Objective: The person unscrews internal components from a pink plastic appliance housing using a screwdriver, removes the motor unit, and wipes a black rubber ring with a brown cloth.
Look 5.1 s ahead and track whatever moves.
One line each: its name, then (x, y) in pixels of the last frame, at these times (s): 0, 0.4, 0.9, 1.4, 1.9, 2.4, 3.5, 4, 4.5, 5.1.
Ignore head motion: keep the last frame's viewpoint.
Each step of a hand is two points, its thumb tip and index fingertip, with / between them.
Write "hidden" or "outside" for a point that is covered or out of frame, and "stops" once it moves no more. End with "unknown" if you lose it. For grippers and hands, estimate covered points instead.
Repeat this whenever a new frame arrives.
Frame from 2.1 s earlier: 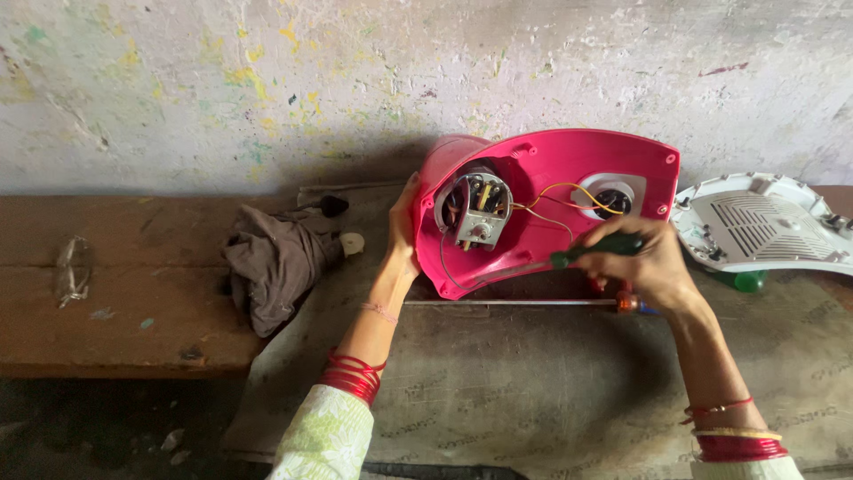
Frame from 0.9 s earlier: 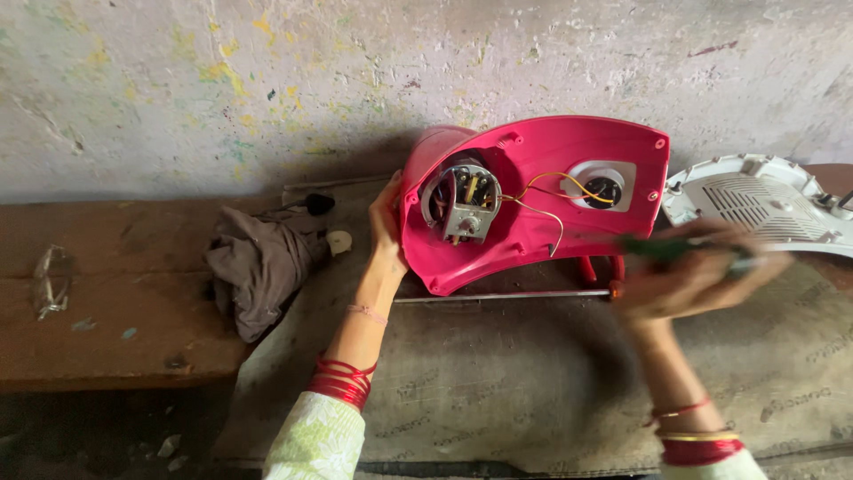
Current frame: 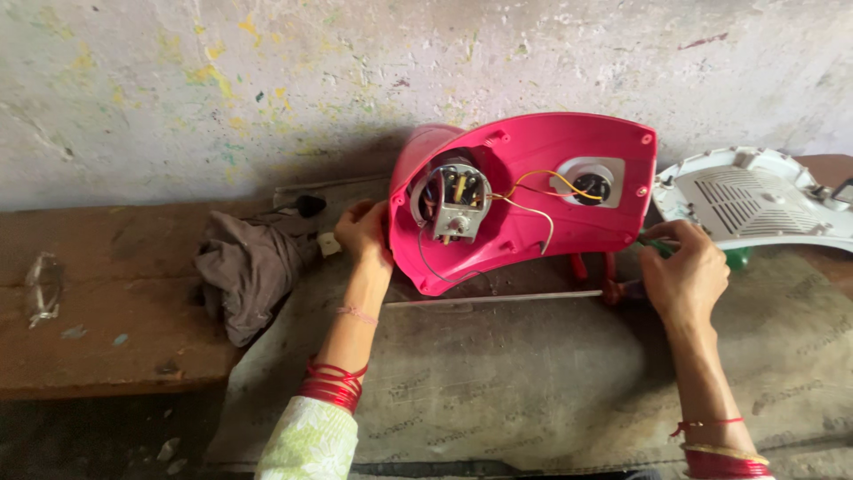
long blue and orange screwdriver: (544, 296) (544, 296) (544, 296) (547, 291) (542, 293) (578, 276) (688, 251) (528, 295) (544, 284) (526, 282)
left hand: (387, 203)/(372, 201) (385, 205)/(363, 206) (370, 207)/(373, 201) (358, 199)/(366, 196) (373, 177)/(397, 180) (380, 179)/(405, 180) stops
right hand: (652, 248)/(654, 234) (650, 248)/(652, 240) (624, 262)/(619, 261) (597, 281)/(616, 265) (622, 306)/(632, 274) (667, 275)/(683, 237) (745, 313)/(832, 302) (541, 358)/(614, 397) (547, 346)/(643, 386) (531, 332)/(598, 380)

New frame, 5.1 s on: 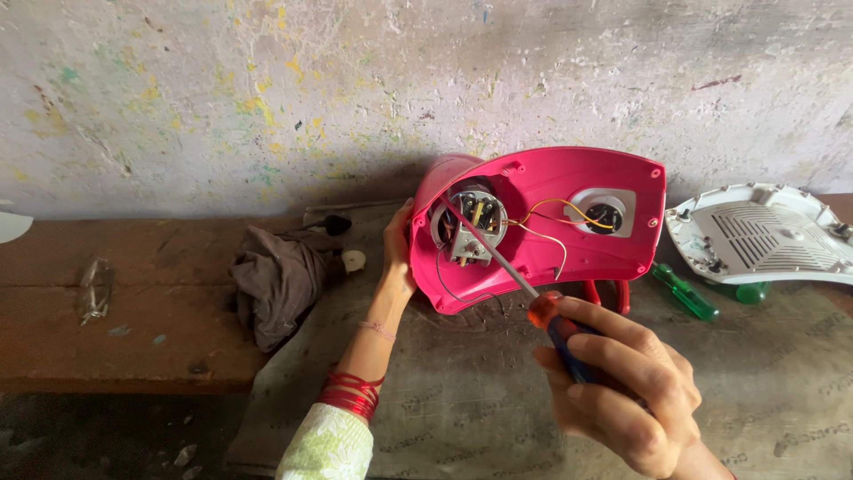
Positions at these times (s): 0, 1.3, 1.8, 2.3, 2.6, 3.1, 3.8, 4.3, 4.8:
long blue and orange screwdriver: (530, 292) (513, 303) (506, 316) (539, 315) (505, 342) (516, 354) stops
left hand: (408, 201)/(434, 203) (408, 200)/(434, 205) (410, 202)/(434, 200) (404, 219)/(424, 215) (403, 224)/(424, 217) stops
right hand: (535, 338)/(592, 378) (509, 347)/(554, 398) (502, 364)/(541, 416) (558, 352)/(611, 409) (526, 425)/(535, 441) (526, 443)/(550, 469) (519, 416)/(552, 454) (521, 415)/(550, 448) (519, 415)/(547, 447)

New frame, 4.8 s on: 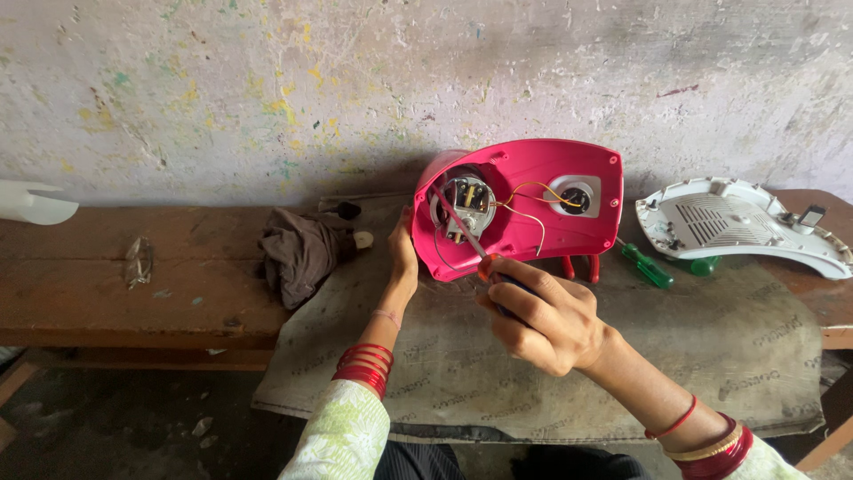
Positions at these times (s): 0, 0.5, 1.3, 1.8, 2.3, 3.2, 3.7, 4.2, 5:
long blue and orange screwdriver: (480, 252) (474, 255) (470, 254) (470, 264) (469, 267) (466, 264) (455, 249) (465, 223) (451, 220)
left hand: (405, 210)/(419, 206) (406, 210)/(424, 208) (443, 224)/(466, 242) (445, 219)/(458, 222) (445, 220)/(460, 223) (444, 218)/(459, 222) (446, 198)/(462, 205) (451, 179)/(466, 185) (461, 171)/(454, 198)
right hand: (484, 302)/(500, 311) (479, 313)/(494, 320) (473, 321)/(488, 327) (477, 327)/(494, 332) (464, 325)/(484, 340) (465, 328)/(479, 332) (455, 316)/(444, 300) (462, 266)/(460, 258) (422, 272)/(429, 255)

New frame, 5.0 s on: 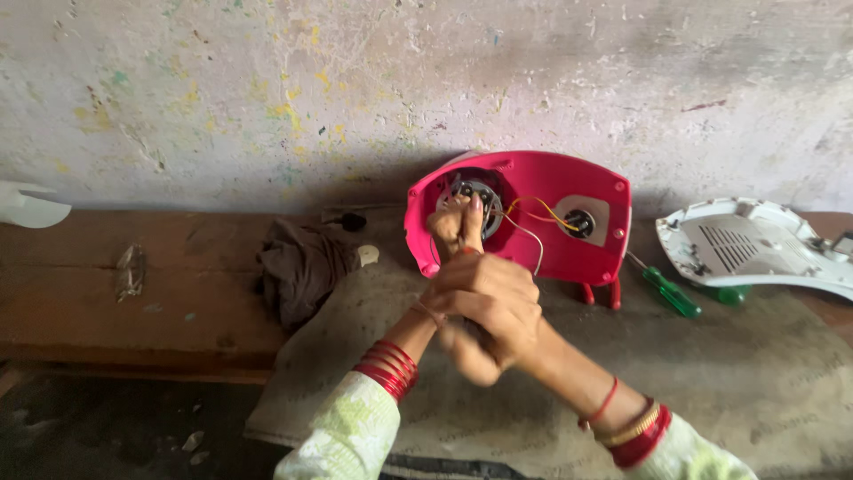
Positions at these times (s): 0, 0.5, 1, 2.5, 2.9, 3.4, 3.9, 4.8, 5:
pink plastic appliance housing: (520, 216) (520, 216) (520, 216) (520, 216) (520, 216) (520, 216) (520, 216) (520, 216) (541, 222)
long blue and orange screwdriver: (469, 252) (453, 262) (448, 271) (429, 285) (423, 284) (433, 285) (435, 282) (457, 274) (508, 236)
left hand: (478, 194)/(470, 223) (467, 213)/(463, 240) (465, 212)/(457, 240) (446, 220)/(457, 233) (444, 219)/(453, 237) (460, 221)/(457, 239) (455, 210)/(454, 232) (441, 240)/(434, 217) (441, 216)/(446, 169)
right hand: (440, 317)/(449, 299) (430, 340)/(437, 326) (431, 343)/(445, 330) (375, 384)/(392, 368) (351, 355)/(390, 356) (385, 383)/(414, 366) (395, 351)/(409, 351) (443, 369)/(462, 352) (514, 328)/(498, 319)

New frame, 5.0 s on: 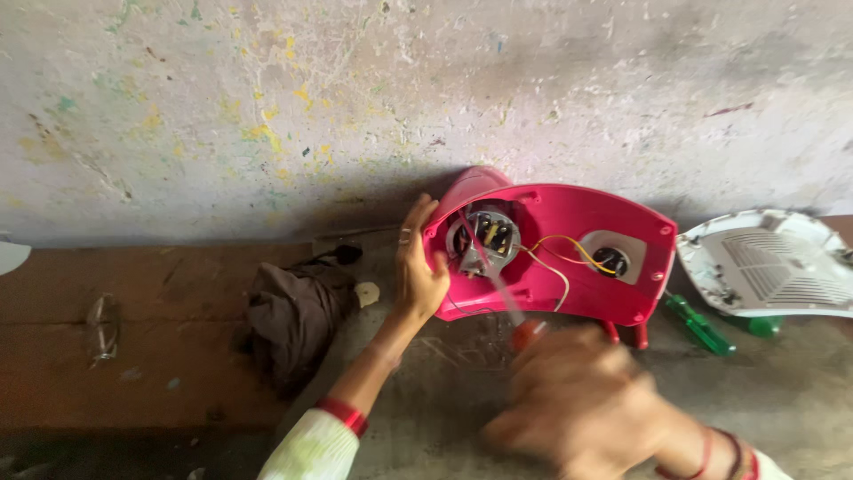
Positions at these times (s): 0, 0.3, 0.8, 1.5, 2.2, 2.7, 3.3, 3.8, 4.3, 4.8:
pink plastic appliance housing: (545, 251) (552, 240) (537, 215) (514, 220) (479, 215) (480, 214) (483, 216) (482, 215) (483, 211) (483, 208)
long blue and orange screwdriver: (517, 317) (617, 254) (665, 248) (668, 231) (605, 260) (614, 252) (608, 250) (612, 278) (615, 258) (622, 187)
left hand: (432, 251)/(433, 201) (440, 254)/(447, 205) (487, 277)/(469, 234) (436, 171)/(431, 188) (394, 181)/(383, 201) stops
right hand: (536, 450)/(515, 433) (779, 285)/(760, 287) (830, 249)/(810, 243) (720, 240)/(732, 217) (656, 288)/(646, 257) (644, 252)/(644, 267) (653, 266)/(642, 251) (640, 303)/(652, 302) (653, 288)/(673, 289) (660, 198)/(691, 196)

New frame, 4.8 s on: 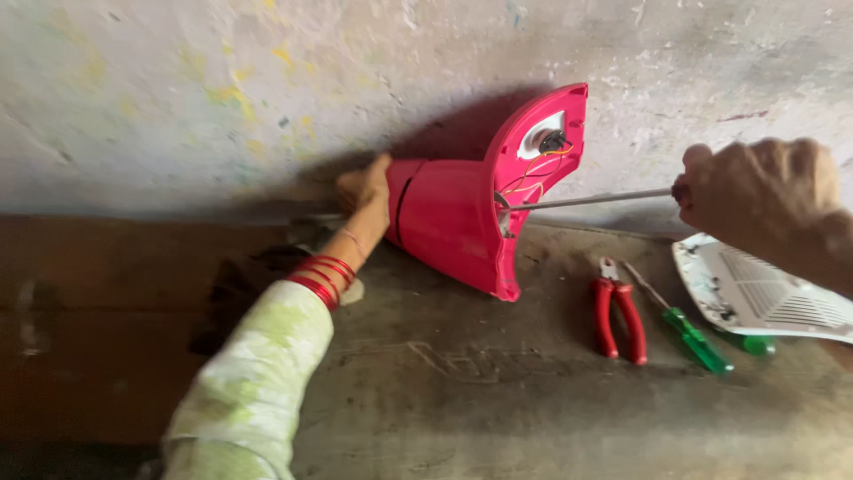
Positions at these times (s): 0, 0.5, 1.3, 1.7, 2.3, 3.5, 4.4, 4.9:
long blue and orange screwdriver: (646, 195) (645, 278) (642, 281) (638, 285) (635, 285) (629, 300) (627, 307) (625, 307)
right hand: (687, 212)/(721, 213) (693, 278)/(678, 290) (667, 269)/(678, 304) (662, 279)/(683, 314) (686, 294)/(692, 275) (674, 299)/(662, 317) (657, 302)/(653, 328) (646, 306)/(659, 347)

